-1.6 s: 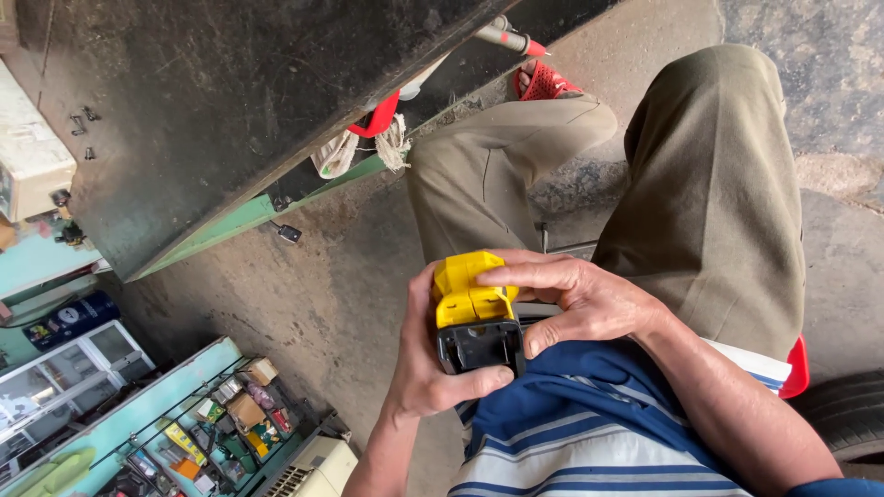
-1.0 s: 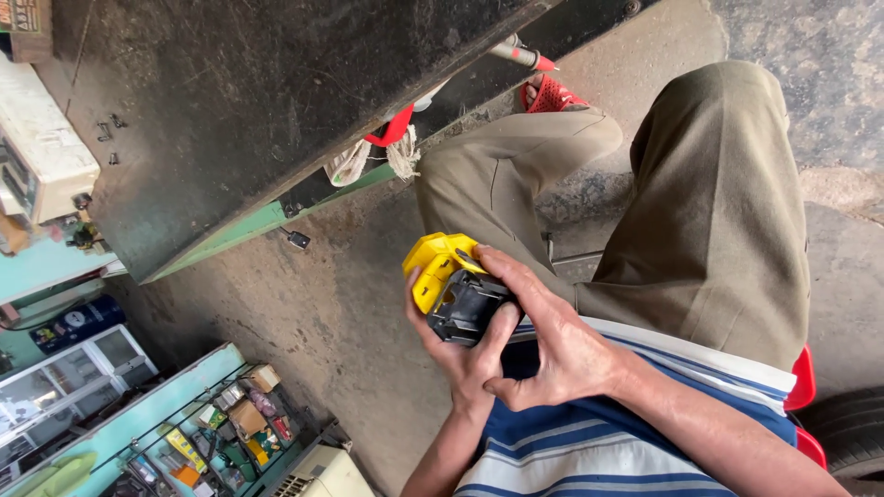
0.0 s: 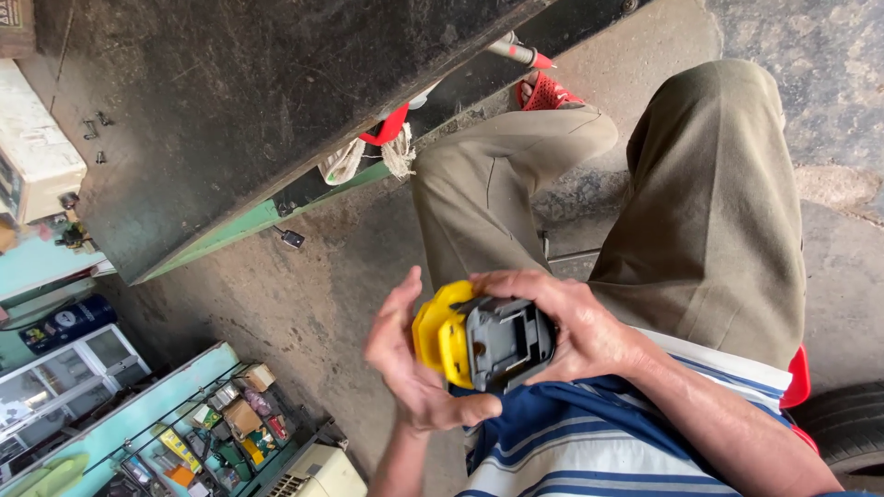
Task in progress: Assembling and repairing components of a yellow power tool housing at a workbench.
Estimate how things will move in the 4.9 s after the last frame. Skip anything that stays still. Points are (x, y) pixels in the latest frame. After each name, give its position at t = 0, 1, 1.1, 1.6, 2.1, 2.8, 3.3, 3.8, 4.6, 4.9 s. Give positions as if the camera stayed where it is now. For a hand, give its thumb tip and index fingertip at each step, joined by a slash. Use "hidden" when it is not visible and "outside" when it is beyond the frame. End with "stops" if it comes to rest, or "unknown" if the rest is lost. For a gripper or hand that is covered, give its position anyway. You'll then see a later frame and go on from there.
yellow power tool housing: (445, 335) (465, 353) (465, 354) (452, 340) (435, 282) (403, 306) (148, 186) outside outside outside
black plastic battery cover: (508, 342) (499, 333) (497, 335) (498, 324) (486, 298) (407, 368) (114, 252) outside outside outside
left hand: (501, 403)/(413, 313) (488, 349)/(467, 296) (494, 351)/(468, 299) (481, 395)/(419, 292) (484, 358)/(398, 259) (405, 403)/(409, 267) (77, 289)/(169, 105) outside outside (165, 22)/outside
right hand: (518, 387)/(492, 284) (504, 360)/(475, 285) (492, 354)/(466, 294) (484, 359)/(465, 289) (480, 334)/(479, 256) (479, 376)/(461, 286) (213, 225)/outside outside outside outside

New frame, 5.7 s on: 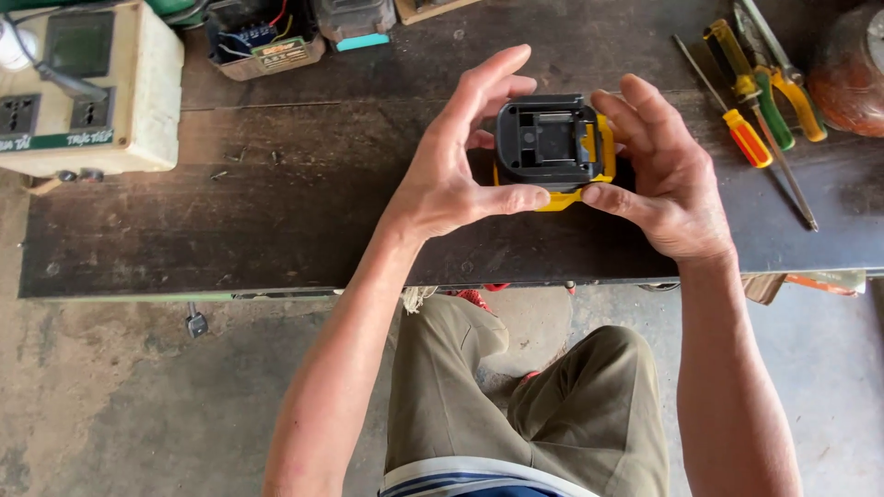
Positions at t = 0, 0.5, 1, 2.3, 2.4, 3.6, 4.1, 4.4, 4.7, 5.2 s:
yellow power tool housing: (586, 160) (604, 152) (601, 161) (605, 110) (608, 111) (622, 144) (614, 126) (623, 141) (591, 173) (552, 194)
black plastic battery cover: (546, 142) (560, 134) (552, 142) (561, 116) (563, 117) (563, 143) (563, 128) (568, 137) (567, 148) (540, 164)
left hand: (542, 198)/(521, 55) (560, 182)/(556, 79) (551, 199)/(548, 86) (551, 139)/(554, 94) (551, 136)/(555, 98) (564, 170)/(552, 101) (555, 160)/(556, 92) (559, 168)/(562, 95) (566, 173)/(558, 102) (533, 148)/(543, 110)
right hand: (592, 197)/(628, 82) (597, 196)/(636, 80) (582, 206)/(623, 93) (630, 119)/(597, 107) (635, 117)/(599, 107) (686, 189)/(672, 131) (614, 143)/(608, 98) (641, 160)/(651, 99) (679, 252)/(711, 227) (674, 298)/(682, 264)

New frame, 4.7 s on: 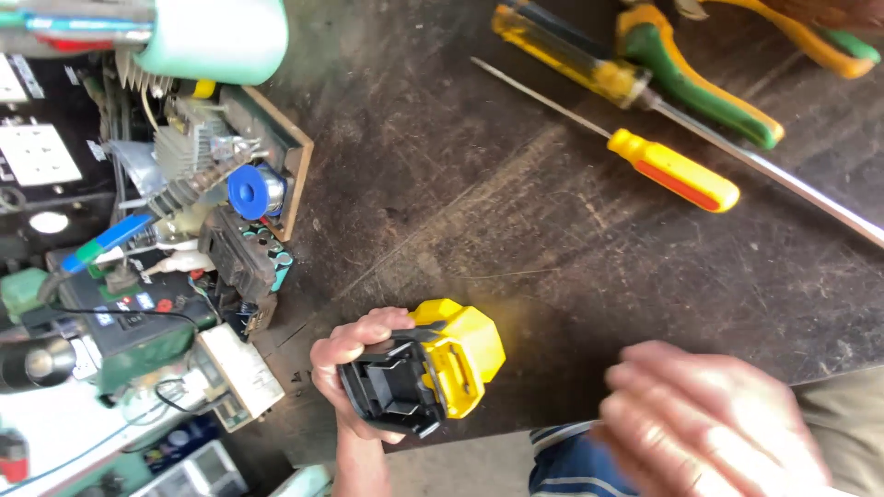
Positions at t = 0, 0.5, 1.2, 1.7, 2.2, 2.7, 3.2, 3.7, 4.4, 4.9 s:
left hand: (400, 420)/(358, 352) (385, 372)/(360, 352) (425, 449)/(362, 361) (416, 437)/(360, 365) stops
right hand: (583, 432)/(612, 392) (648, 435)/(633, 399) (666, 422)/(643, 376) (651, 422)/(640, 374) (648, 428)/(642, 374) stops

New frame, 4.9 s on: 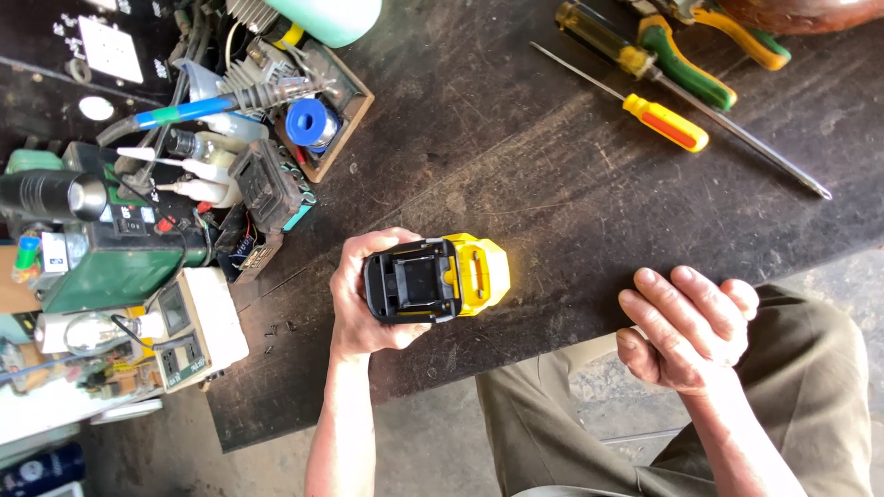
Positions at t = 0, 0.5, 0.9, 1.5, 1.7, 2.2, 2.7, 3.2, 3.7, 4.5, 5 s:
yellow power tool housing: (475, 273) (464, 279) (464, 279) (464, 279) (464, 279) (464, 279) (464, 279) (464, 279) (464, 279) (483, 318) (482, 313)
black plastic battery cover: (412, 282) (411, 280) (376, 280) (412, 283) (413, 284) (414, 284) (401, 287) (362, 262) (368, 258) stops
left hand: (429, 322)/(394, 243) (432, 340)/(364, 215) (402, 331)/(352, 220) (441, 321)/(409, 229) (441, 321)/(414, 228) (443, 318)/(427, 235) (432, 328)/(405, 240) (375, 289)/(345, 221) (387, 312)/(343, 219) (459, 337)/(412, 282) (477, 343)/(418, 266)
right hand: (629, 341)/(623, 297) (626, 338)/(616, 300) (630, 341)/(618, 299) (626, 344)/(619, 299) (625, 345)/(618, 301) (621, 345)/(614, 301) (624, 342)/(617, 300) (626, 339)/(628, 307) (594, 275)/(616, 281) (594, 284)/(617, 285) (602, 283)/(622, 289)

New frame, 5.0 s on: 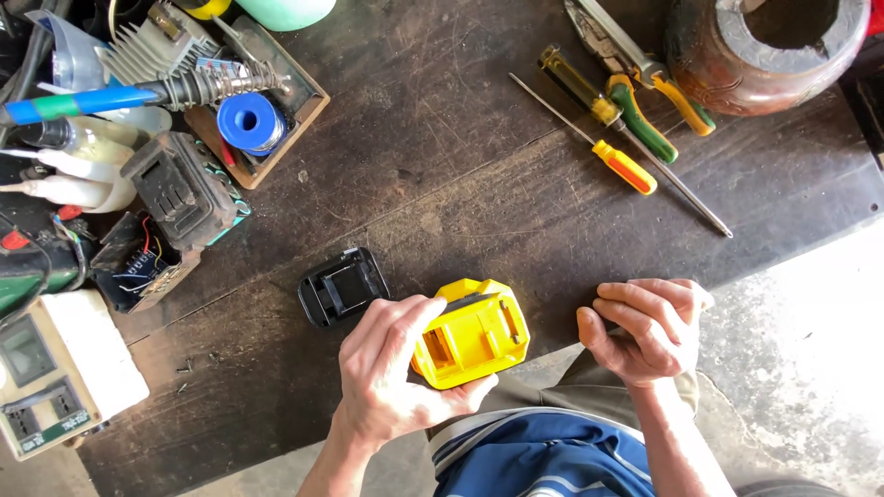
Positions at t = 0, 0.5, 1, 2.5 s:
left hand: (496, 375)/(436, 303) (506, 383)/(447, 325) (511, 383)/(456, 330) (490, 378)/(446, 303)

